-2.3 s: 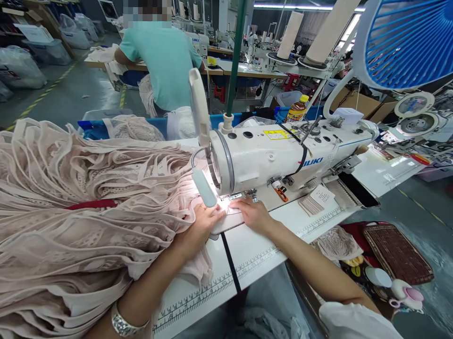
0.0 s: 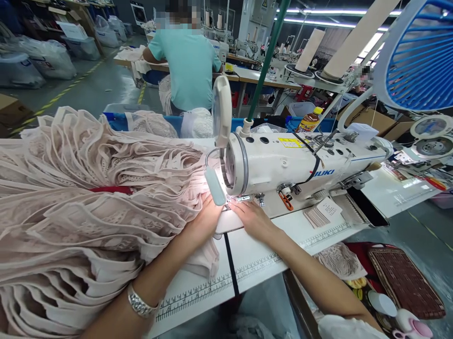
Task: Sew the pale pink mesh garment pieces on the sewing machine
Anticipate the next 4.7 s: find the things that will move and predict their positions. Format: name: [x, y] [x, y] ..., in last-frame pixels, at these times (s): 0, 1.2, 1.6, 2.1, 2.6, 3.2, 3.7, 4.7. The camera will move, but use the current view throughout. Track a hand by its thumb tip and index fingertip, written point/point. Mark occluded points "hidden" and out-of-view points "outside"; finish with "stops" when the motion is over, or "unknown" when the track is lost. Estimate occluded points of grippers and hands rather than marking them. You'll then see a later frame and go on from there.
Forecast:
pale pink mesh garment piece: [190, 206] [193, 199] [192, 195] [191, 195] [192, 194] [193, 191] [191, 189] hidden
pale pink mesh garment piece: hidden hidden hidden hidden hidden hidden [183, 235] [183, 223]
right hand: [244, 213]/[228, 205] [249, 212]/[232, 204] [249, 213]/[231, 204] [246, 212]/[231, 203] [246, 211]/[231, 202] [244, 209]/[235, 209] [241, 206]/[238, 206] [299, 211]/[298, 207]

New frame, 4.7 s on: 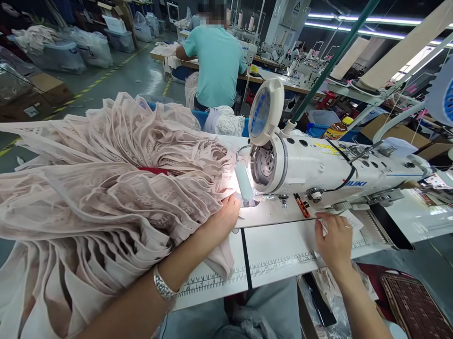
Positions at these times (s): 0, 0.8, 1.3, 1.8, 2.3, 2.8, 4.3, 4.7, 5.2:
pale pink mesh garment piece: [204, 212] [207, 209] [207, 211] [205, 213] [207, 215] [207, 211] [209, 203] stops
small pale pink fabric tab: [324, 226] [277, 223] [257, 214] [247, 216] [249, 214] [247, 211] [251, 207] [252, 207] [247, 206]
left hand: [226, 207]/[233, 209] [241, 221]/[248, 217] [236, 219]/[243, 210] [234, 212]/[245, 205] [239, 225]/[250, 215] [239, 218]/[243, 221] [242, 216]/[250, 206] [243, 215]/[251, 206] [238, 208]/[241, 211]
right hand: [319, 219]/[317, 215] [291, 210]/[289, 205] [268, 219]/[264, 219] [252, 207]/[254, 212] [253, 207]/[254, 212] [253, 214]/[244, 210] [263, 210]/[245, 202] [260, 208]/[246, 203] [260, 213]/[246, 207]

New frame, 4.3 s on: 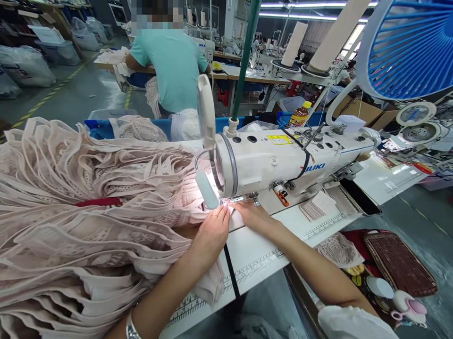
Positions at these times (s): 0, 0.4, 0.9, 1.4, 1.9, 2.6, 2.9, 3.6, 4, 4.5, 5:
pale pink mesh garment piece: [184, 218] [184, 217] [181, 216] [180, 217] [180, 217] [182, 216] [181, 216] [181, 209] [181, 207] [181, 207] [184, 203]
left hand: [222, 222]/[229, 210] [221, 221]/[229, 209] [215, 216]/[220, 217] [220, 215]/[223, 222] [218, 220]/[221, 225] [210, 222]/[224, 219] [208, 221]/[223, 218] [216, 211]/[224, 213] [217, 198]/[221, 207] [215, 212]/[218, 215] [220, 212]/[220, 204]
right hand: [243, 209]/[225, 206] [240, 209]/[226, 207] [241, 213]/[225, 211] [243, 210]/[229, 212] [240, 214]/[228, 220] [237, 217]/[228, 222] [238, 216]/[228, 220] [239, 213]/[224, 210] [240, 212]/[225, 206] [241, 209]/[232, 201] [244, 210]/[230, 206]

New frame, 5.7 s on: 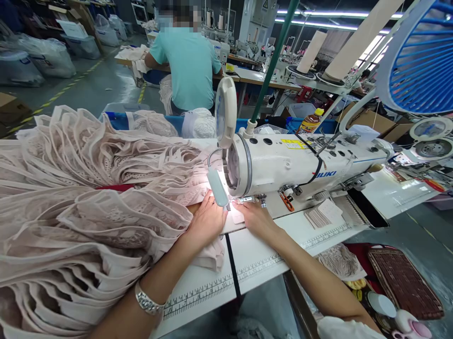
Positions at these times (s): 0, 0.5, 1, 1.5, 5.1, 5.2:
left hand: [224, 210]/[227, 203] [223, 210]/[225, 201] [224, 209]/[223, 201] [212, 204]/[214, 201] [221, 289]/[232, 283] [222, 289]/[233, 283]

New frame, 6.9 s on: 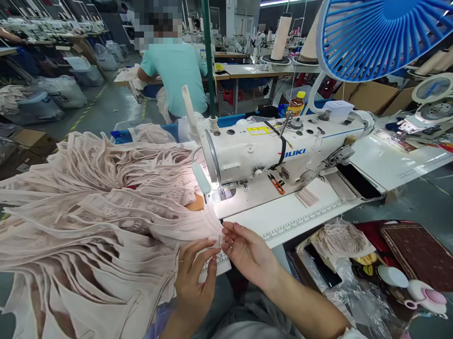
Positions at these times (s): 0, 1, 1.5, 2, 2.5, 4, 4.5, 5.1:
pale pink mesh garment piece: [190, 225] [189, 224] [188, 224] [191, 226] [188, 224] [184, 208] [195, 214] [192, 218]
left hand: [210, 257]/[220, 251] [209, 257]/[217, 253] [202, 248]/[210, 238] [200, 248]/[203, 256] [197, 268]/[215, 263] [198, 221]/[209, 210] [227, 220]/[229, 217] [220, 217]/[228, 206]
right hand: [234, 225]/[226, 224] [233, 230]/[233, 231] [230, 230]/[232, 237] [216, 225]/[213, 217] [220, 225]/[214, 225] unknown

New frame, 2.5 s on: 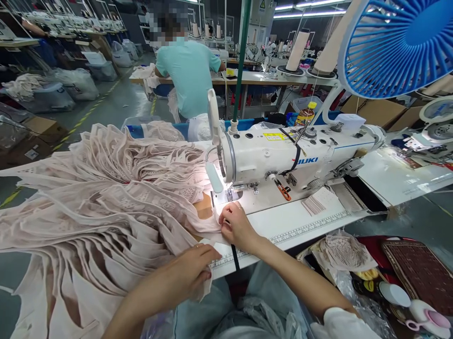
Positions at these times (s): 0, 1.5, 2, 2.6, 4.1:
pale pink mesh garment piece: [195, 221] [192, 205] [202, 212] [198, 216] [195, 214]
small pale pink fabric tab: hidden hidden [244, 206] [240, 207] [233, 205]
left hand: [204, 266]/[221, 262] [204, 220]/[215, 210] [233, 221]/[234, 218] [226, 218]/[234, 207] [226, 212]/[230, 213]

